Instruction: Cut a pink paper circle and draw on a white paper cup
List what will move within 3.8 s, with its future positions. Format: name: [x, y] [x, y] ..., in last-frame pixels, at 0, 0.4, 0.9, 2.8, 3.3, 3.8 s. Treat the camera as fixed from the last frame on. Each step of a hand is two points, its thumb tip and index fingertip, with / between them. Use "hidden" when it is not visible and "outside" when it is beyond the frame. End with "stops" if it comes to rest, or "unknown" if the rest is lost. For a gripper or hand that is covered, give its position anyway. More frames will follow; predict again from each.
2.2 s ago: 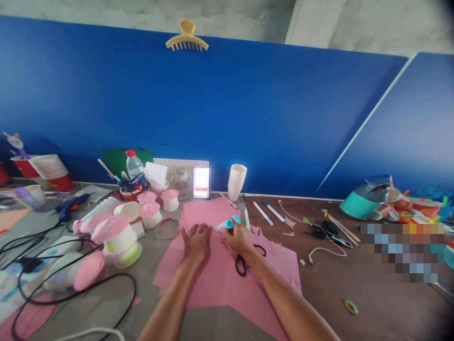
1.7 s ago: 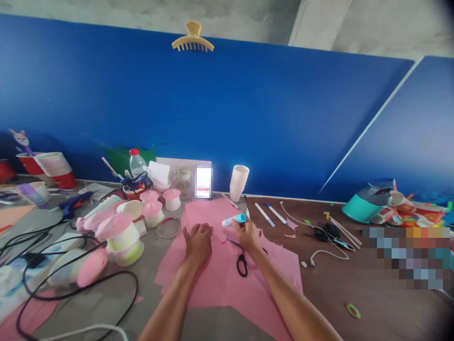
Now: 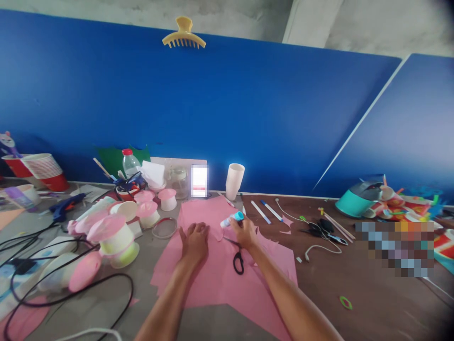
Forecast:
white and blue glue stick: [232, 219] [232, 222] [238, 218] hidden [235, 212] [238, 209]
pink paper circle: [212, 233] [212, 233] [212, 233] [209, 220] [222, 228] [221, 226]
left hand: [204, 233]/[211, 229] [204, 233]/[211, 229] [200, 233]/[206, 223] [202, 227]/[198, 210] [211, 236]/[212, 215] [217, 233]/[216, 231]
right hand: [230, 220]/[227, 224] [230, 220]/[230, 226] [235, 219]/[232, 207] unknown

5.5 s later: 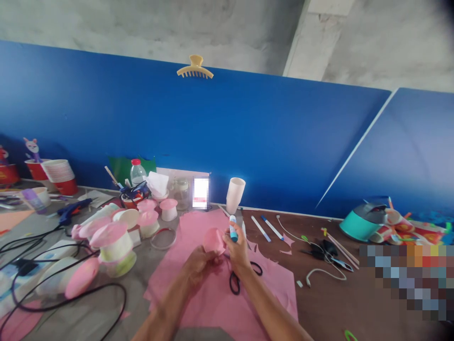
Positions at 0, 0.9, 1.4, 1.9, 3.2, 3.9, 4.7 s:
left hand: [225, 251]/[218, 254] [213, 247]/[211, 248] [215, 244]/[209, 248] unknown
right hand: [224, 235]/[227, 223] [223, 239]/[217, 227] [223, 240]/[218, 227] [222, 239]/[217, 228] [224, 238]/[220, 226] stops

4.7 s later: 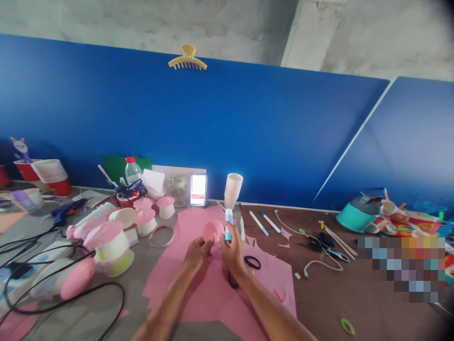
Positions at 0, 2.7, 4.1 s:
left hand: [216, 238]/[209, 249] [218, 238]/[212, 233] [221, 240]/[217, 234]

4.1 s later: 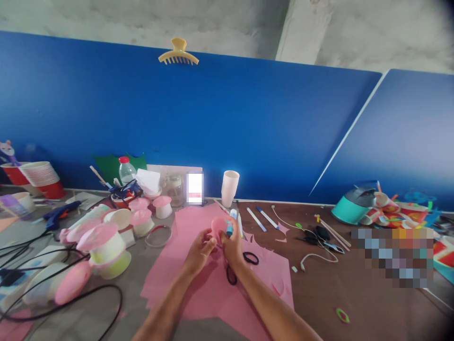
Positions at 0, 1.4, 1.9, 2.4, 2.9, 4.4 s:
pink paper circle: [219, 229] [214, 231] [213, 230] [211, 231] [209, 230] [213, 235]
left hand: [218, 237]/[214, 232] [210, 236]/[206, 246] [209, 234]/[205, 247] [208, 234]/[203, 245] [207, 233]/[201, 244] [210, 235]/[206, 224]

